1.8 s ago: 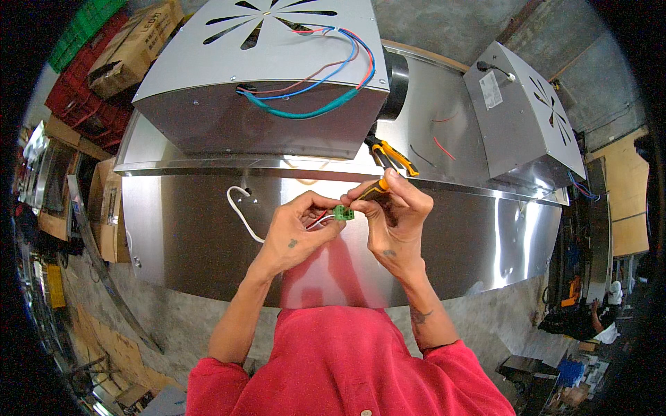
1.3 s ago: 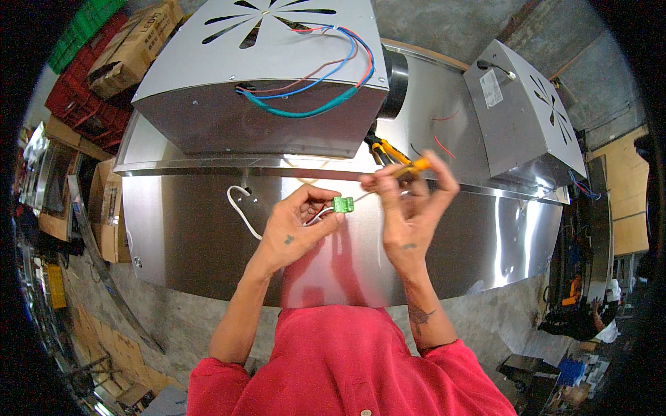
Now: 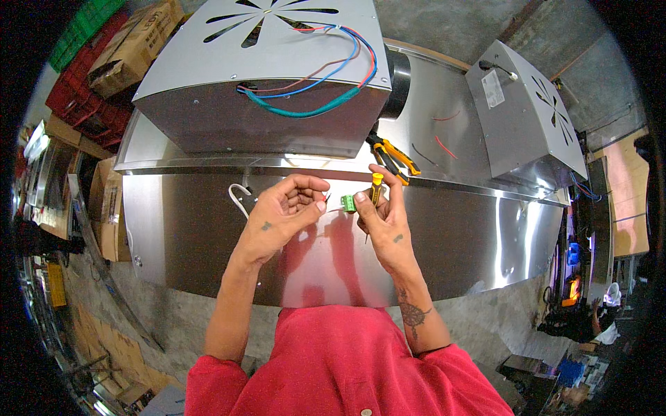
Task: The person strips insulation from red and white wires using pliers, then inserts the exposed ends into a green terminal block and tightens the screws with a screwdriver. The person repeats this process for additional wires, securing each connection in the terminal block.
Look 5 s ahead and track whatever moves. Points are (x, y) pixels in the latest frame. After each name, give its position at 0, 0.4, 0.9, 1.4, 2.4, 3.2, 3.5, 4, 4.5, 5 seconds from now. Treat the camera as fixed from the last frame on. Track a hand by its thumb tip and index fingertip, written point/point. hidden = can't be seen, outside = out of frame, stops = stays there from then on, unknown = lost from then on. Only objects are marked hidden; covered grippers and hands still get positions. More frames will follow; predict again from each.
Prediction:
yellow and black screwdriver: (375, 194) (374, 193) (374, 191) (374, 191) (372, 190) (369, 192) (373, 190) (368, 179) (371, 168) (395, 167)
white cable: (236, 202) (238, 201) (236, 201) (238, 201) (237, 202) (239, 200) (235, 206) (230, 218) (232, 218) (233, 205)
left hand: (325, 207)/(323, 188) (319, 204)/(319, 196) (313, 192)/(314, 186) (326, 207)/(325, 199) (329, 211)/(326, 207) (333, 216)/(332, 198) (336, 219)/(341, 201) (334, 216)/(339, 198) (338, 212)/(341, 196) (330, 214)/(329, 198)
right hand: (357, 196)/(371, 169) (358, 195)/(368, 169) (359, 194)/(368, 169) (359, 194)/(369, 167) (351, 197)/(365, 164) (346, 199)/(359, 170) (353, 199)/(366, 172) (349, 190)/(358, 163) (365, 179)/(369, 157) (384, 179)/(413, 137)

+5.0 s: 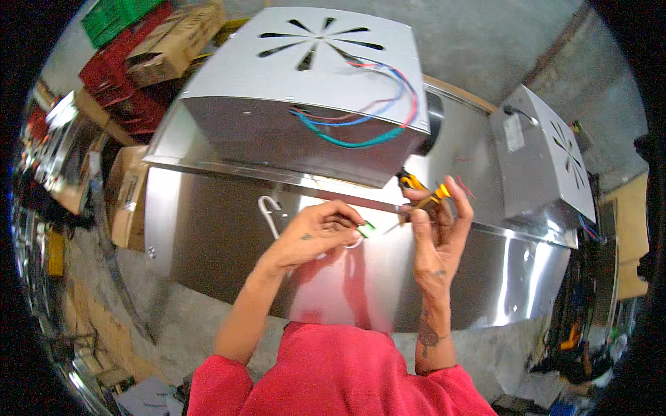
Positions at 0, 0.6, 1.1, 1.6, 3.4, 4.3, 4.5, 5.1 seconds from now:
green terminal block: (365, 229) (369, 231) (371, 231) (380, 233) (393, 240) (390, 237) (390, 237) (379, 235)
yellow and black screwdriver: (425, 204) (408, 208) (402, 212) (399, 216) (431, 223) (421, 219) (418, 220) (411, 222)
white cable: (267, 217) (271, 216) (272, 215) (271, 231) (275, 238) (273, 236) (272, 236) (272, 222)
left hand: (359, 239)/(359, 224) (361, 241)/(362, 226) (362, 242)/(364, 228) (373, 243)/(378, 230) (385, 251)/(389, 238) (384, 248)/(387, 235) (383, 249)/(386, 236) (370, 247)/(373, 232)
right hand: (414, 213)/(444, 179) (400, 216)/(434, 183) (387, 225)/(414, 197) (399, 226)/(423, 200) (426, 229)/(453, 197) (415, 226)/(437, 193) (416, 225)/(440, 191) (411, 226)/(422, 200)

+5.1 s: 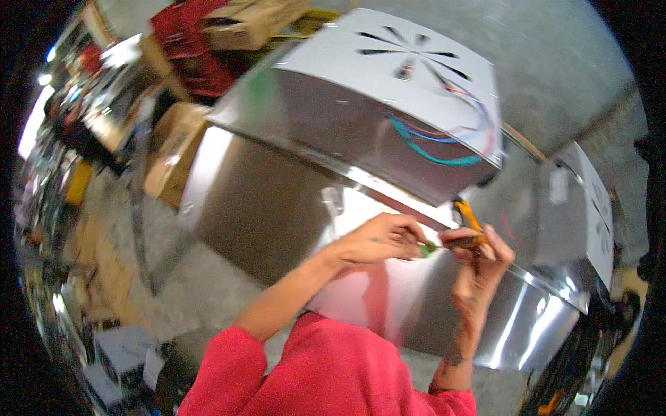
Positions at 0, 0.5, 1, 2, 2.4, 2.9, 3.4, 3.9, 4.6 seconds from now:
green terminal block: (428, 249) (423, 252) (424, 237) (426, 234) (426, 234) (426, 234) (419, 237) (418, 238) (432, 220)
yellow and black screwdriver: (464, 242) (457, 242) (451, 234) (449, 234) (449, 235) (453, 233) (449, 232) (445, 232) (459, 215)
white cable: (331, 211) (335, 210) (335, 208) (340, 203) (339, 202) (339, 203) (338, 206) (336, 204) (323, 224)
left hand: (417, 258)/(422, 244) (416, 257)/(419, 245) (413, 243)/(417, 228) (409, 240)/(409, 234) (410, 240)/(408, 233) (410, 240)/(408, 233) (413, 243)/(412, 226) (414, 248)/(423, 224) (424, 232)/(432, 212)
right hand: (461, 246)/(480, 225) (446, 245)/(471, 228) (436, 233)/(456, 211) (436, 230)/(450, 213) (436, 229)/(449, 213) (436, 229)/(453, 211) (427, 231)/(449, 206) (423, 233)/(443, 207) (466, 219)/(474, 195)

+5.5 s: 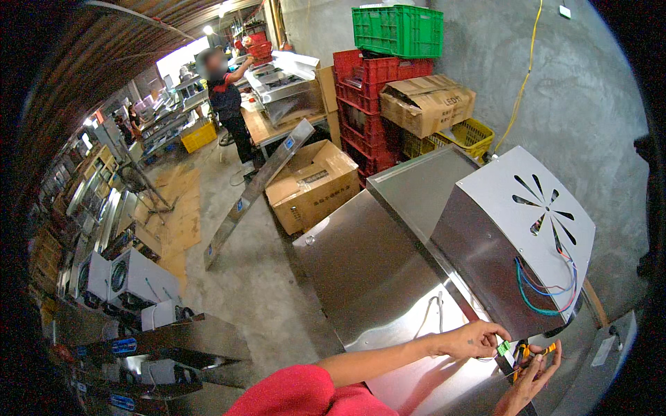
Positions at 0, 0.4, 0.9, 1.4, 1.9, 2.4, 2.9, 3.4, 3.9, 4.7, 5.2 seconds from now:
yellow and black screwdriver: (539, 354) (542, 356) (540, 358) (548, 359) (539, 346) (533, 344) (538, 343) (578, 334) (589, 302) (545, 338) (537, 344)
white cable: (426, 317) (428, 316) (427, 317) (432, 317) (452, 305) (449, 305) (427, 318) (429, 316) (430, 316) (446, 306) (453, 307)
right hand: (540, 353)/(557, 344) (543, 356)/(560, 347) (545, 356)/(565, 345) (546, 356)/(566, 346) (526, 347)/(558, 338) (518, 346)/(552, 335) (530, 346)/(556, 332) (573, 331)/(600, 322) (582, 304)/(606, 292) (534, 336)/(567, 325) (524, 343)/(556, 333)

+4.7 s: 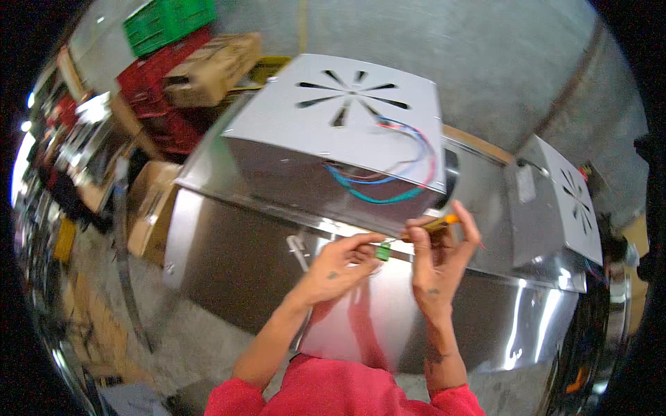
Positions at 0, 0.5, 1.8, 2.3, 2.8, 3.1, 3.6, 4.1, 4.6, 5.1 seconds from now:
green terminal block: (383, 252) (387, 254) (389, 264) (399, 261) (388, 259) (388, 265) (384, 266) (383, 272) (388, 273) (390, 271)
yellow and black screwdriver: (431, 227) (479, 227) (445, 240) (347, 283) (373, 266) (462, 291) (458, 296) (465, 291) (475, 283) (463, 277)
white cable: (298, 254) (302, 251) (302, 253) (294, 272) (296, 258) (305, 254) stops
left hand: (379, 266)/(383, 240) (382, 267)/(385, 243) (385, 273)/(391, 251) (392, 271)/(401, 253) (380, 271)/(389, 251) (382, 274)/(388, 252) (376, 278)/(385, 255) (379, 281)/(383, 256) (383, 286)/(387, 262) (383, 285)/(389, 263)
right hand: (415, 232)/(452, 199) (409, 244)/(445, 212) (401, 262)/(419, 232) (421, 257)/(442, 228) (409, 256)/(431, 228) (402, 262)/(420, 233) (397, 262)/(420, 236) (396, 265)/(413, 240) (397, 266)/(421, 242) (405, 266)/(424, 236)

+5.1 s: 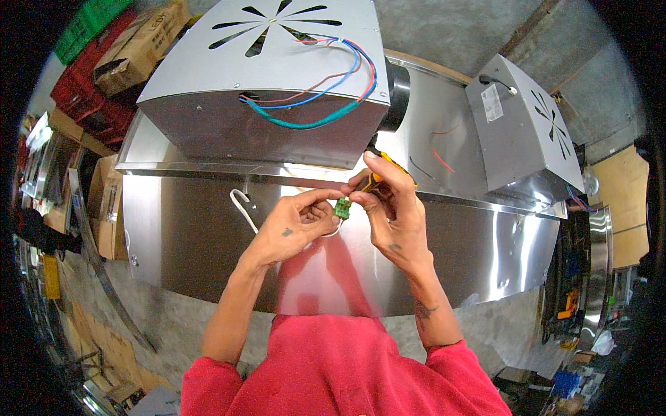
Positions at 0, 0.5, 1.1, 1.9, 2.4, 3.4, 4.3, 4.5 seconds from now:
green terminal block: (342, 208) (342, 211) (341, 204) (321, 208) (312, 220) (315, 264) hidden hidden
yellow and black screwdriver: (367, 183) (360, 186) (428, 171) (443, 167) (505, 169) stops
white cable: (240, 209) (241, 209) (242, 209) (236, 218) (228, 224) (238, 236) stops
bundle of red, blue and teal wires: (338, 89) (338, 89) (338, 89) (338, 89) (338, 89) (386, 124) (298, 226) (298, 225)
short black wire offcut: (419, 168) (419, 168) (419, 168) (419, 168) (406, 163) hidden (454, 160) (454, 160)
left hand: (337, 225)/(340, 199) (337, 225)/(340, 199) (337, 222)/(340, 192) (328, 223)/(324, 195) (318, 235)/(313, 212) (332, 187)/(336, 164) (354, 257)/(358, 233) (356, 257)/(355, 237)
right hand: (357, 199)/(370, 158) (358, 204)/(364, 165) (384, 183)/(409, 154) (402, 178)/(406, 156) (423, 169)/(430, 158) (374, 106)/(384, 107) (370, 241)/(373, 226) (366, 237)/(373, 231)

